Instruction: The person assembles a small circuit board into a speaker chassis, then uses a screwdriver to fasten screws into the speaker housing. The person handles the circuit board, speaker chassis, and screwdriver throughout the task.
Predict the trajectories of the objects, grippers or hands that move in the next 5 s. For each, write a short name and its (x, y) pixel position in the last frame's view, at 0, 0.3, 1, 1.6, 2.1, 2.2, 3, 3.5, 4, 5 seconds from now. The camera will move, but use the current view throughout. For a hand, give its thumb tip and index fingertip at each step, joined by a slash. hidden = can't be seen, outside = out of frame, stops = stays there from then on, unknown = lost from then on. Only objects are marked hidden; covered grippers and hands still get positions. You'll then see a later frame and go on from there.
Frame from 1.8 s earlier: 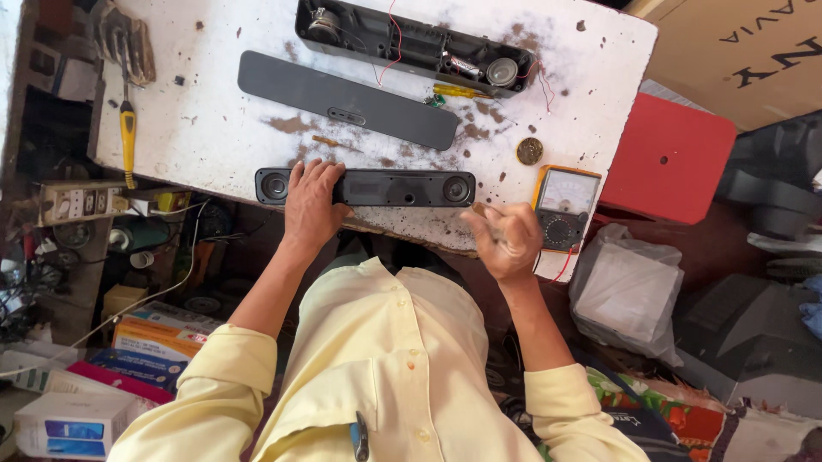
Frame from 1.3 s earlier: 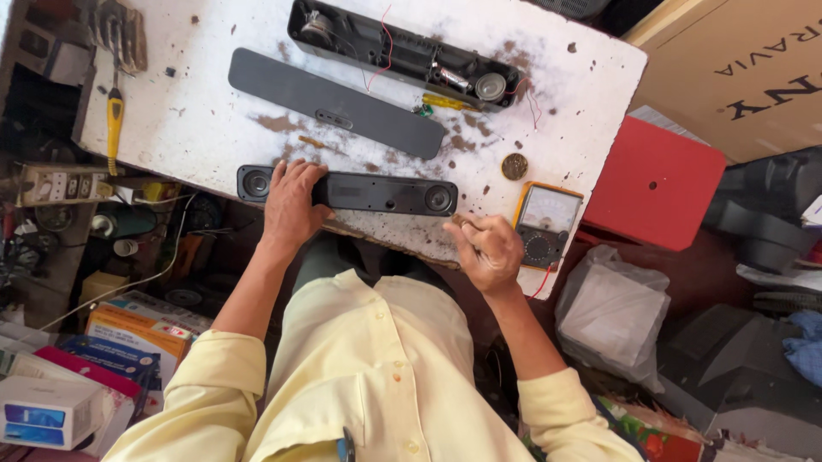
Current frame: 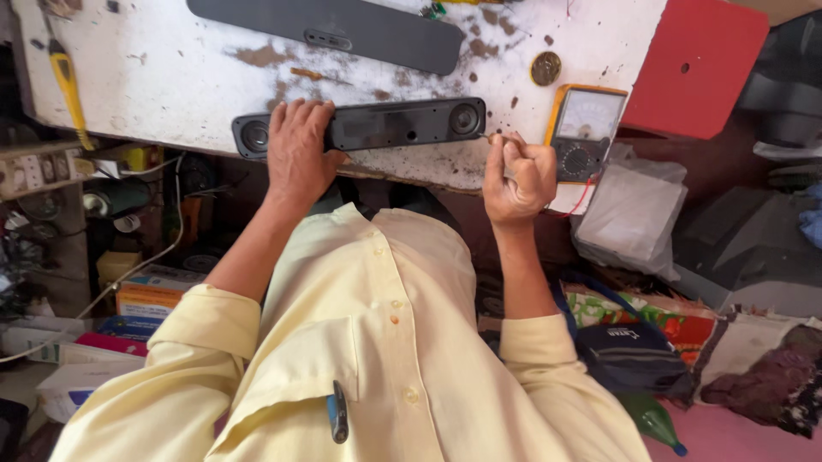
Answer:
orange-handled screwdriver: (502, 139) (499, 142) (568, 150) (562, 156) (503, 145) (475, 146) (453, 155) (453, 157) (440, 132) (400, 132)
left hand: (342, 157)/(332, 105) (348, 161)/(334, 110) (210, 66)/(208, 60) (202, 54)/(193, 61) (301, 90)/(303, 93) (347, 113)/(351, 114) (384, 139)/(392, 139) (390, 145)/(401, 137) (368, 158)/(369, 148) (399, 133)/(402, 131)
right hand: (494, 138)/(507, 157) (506, 138)/(512, 160) (552, 138)/(561, 139) (550, 144)/(558, 144) (486, 142)/(499, 133) (459, 143)/(472, 133) (428, 148)/(445, 140) (433, 155)/(450, 144) (425, 130)/(436, 120) (403, 143)/(408, 128)

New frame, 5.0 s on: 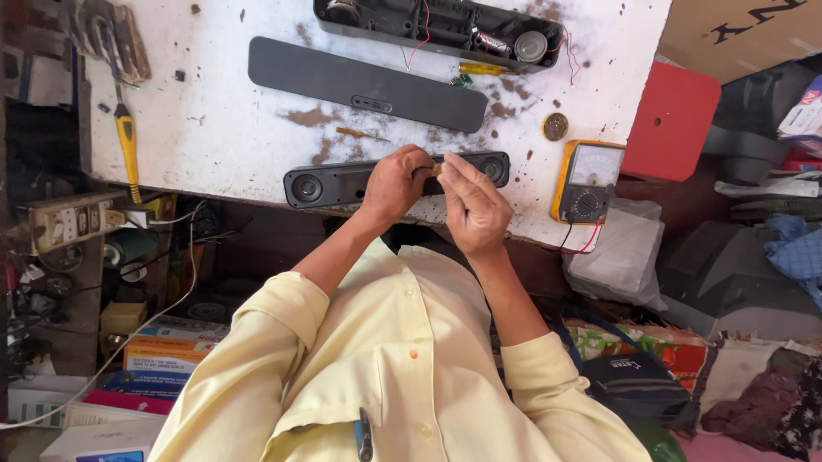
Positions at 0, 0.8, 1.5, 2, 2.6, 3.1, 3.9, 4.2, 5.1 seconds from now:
orange-handled screwdriver: (438, 168) (450, 165) (449, 165) (459, 166) (446, 165) (446, 164) (453, 164) stops
left hand: (428, 168)/(430, 167) (194, 123)/(186, 119) (214, 113)/(209, 113) (341, 159)/(348, 157) (373, 174)/(375, 175) stops
right hand: (440, 178)/(447, 165) (441, 163)/(464, 180) (450, 168)/(467, 181) (449, 164)/(472, 177) (436, 166)/(457, 176) (435, 171)/(458, 180) (445, 168)/(465, 183) (452, 168)/(470, 180) (446, 165)/(469, 177)

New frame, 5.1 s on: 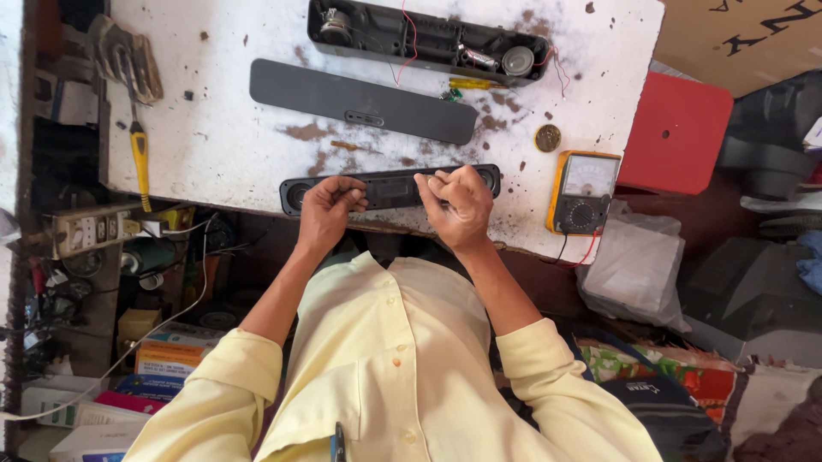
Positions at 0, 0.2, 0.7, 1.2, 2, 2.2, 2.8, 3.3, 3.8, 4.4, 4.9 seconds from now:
orange-handled screwdriver: (429, 177) (429, 178) (429, 179) (432, 179) (425, 202) (426, 201) (399, 201) (356, 202) (368, 206) (373, 202) (376, 202)
left hand: (358, 190)/(363, 188) (358, 190)/(364, 188) (358, 191)/(363, 188) (362, 184)/(364, 185) (377, 191)/(379, 190) (370, 197)/(376, 182) (339, 194)/(342, 189) (315, 186)/(316, 181) (198, 133)/(193, 132) (221, 129)/(215, 135) (289, 182)/(286, 183)
right hand: (418, 178)/(438, 189) (424, 184)/(435, 190) (423, 181)/(436, 194) (427, 180)/(441, 165) (419, 204)/(454, 194) (423, 206)/(456, 197) (396, 206)/(408, 193) (356, 210)/(355, 185) (376, 210)/(376, 201) (375, 210)/(389, 216) (362, 204)/(386, 217)

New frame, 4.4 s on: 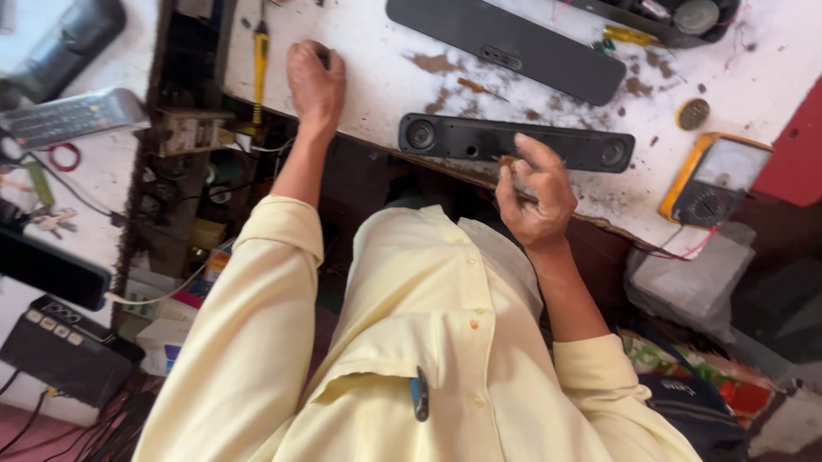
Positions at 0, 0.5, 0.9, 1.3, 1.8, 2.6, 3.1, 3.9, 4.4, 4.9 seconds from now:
orange-handled screwdriver: (507, 162) (509, 163) (494, 171) (487, 180) (485, 180) (481, 183) (481, 178) (477, 163) (478, 158) (490, 152)
left hand: (332, 54)/(324, 60) (401, 124)/(398, 125) (436, 145)/(434, 138) (438, 145)/(441, 143) (440, 144)/(443, 144) (438, 145)/(441, 145) (441, 148)/(444, 146) (440, 136)/(442, 135) (441, 135)/(445, 133) (439, 132)/(441, 128)
right hand: (505, 171)/(525, 181) (491, 162)/(519, 181) (483, 174)/(506, 182) (485, 185)/(497, 188) (476, 186)/(501, 189) (474, 188)/(487, 194) (473, 179)/(497, 189) (472, 165)/(491, 179) (474, 160)/(493, 173) (487, 156)/(498, 140)

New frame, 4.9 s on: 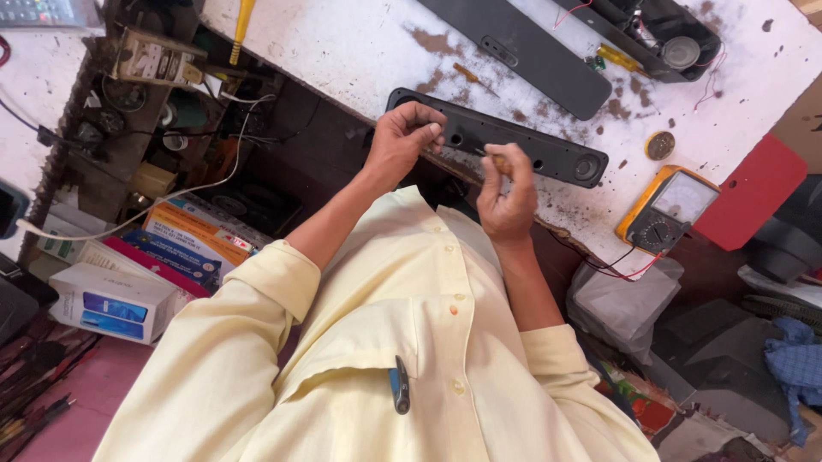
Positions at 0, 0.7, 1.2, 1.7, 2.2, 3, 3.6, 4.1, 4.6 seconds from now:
orange-handled screwdriver: (493, 157) (499, 139) (495, 141) (475, 138) (438, 108) (496, 107) (439, 127) (435, 107) (437, 105)
left hand: (438, 126)/(441, 122) (427, 125)/(430, 126) (422, 121)/(425, 120) (414, 123)/(421, 119) (379, 124)/(377, 116) (413, 119)/(417, 116) (414, 109)/(415, 117) (411, 120)/(406, 102) (416, 123)/(412, 96)
right hand: (488, 160)/(505, 147) (492, 139)/(535, 121) (487, 141)/(531, 127) (467, 140)/(503, 125) (430, 110)/(444, 92) (486, 105)/(517, 87) (417, 119)/(420, 108) (421, 103)/(426, 95) (423, 104)/(427, 93)

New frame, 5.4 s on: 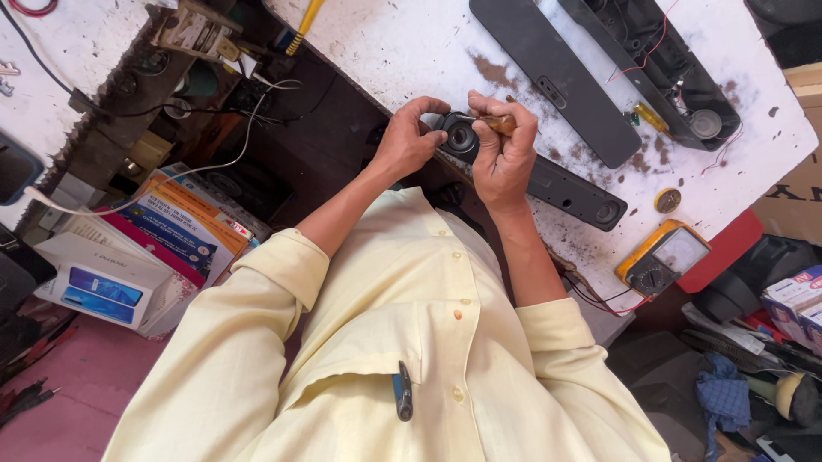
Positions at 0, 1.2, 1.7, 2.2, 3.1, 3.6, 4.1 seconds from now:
orange-handled screwdriver: (493, 122) (468, 129) (474, 132) (471, 135) (463, 129) (473, 117) (474, 112)
right hand: (476, 119)/(494, 107) (454, 136)/(470, 130) (452, 128)/(477, 140) (459, 140)/(478, 143) (456, 134)/(472, 134) (461, 112)/(484, 121) (465, 116)/(483, 122)

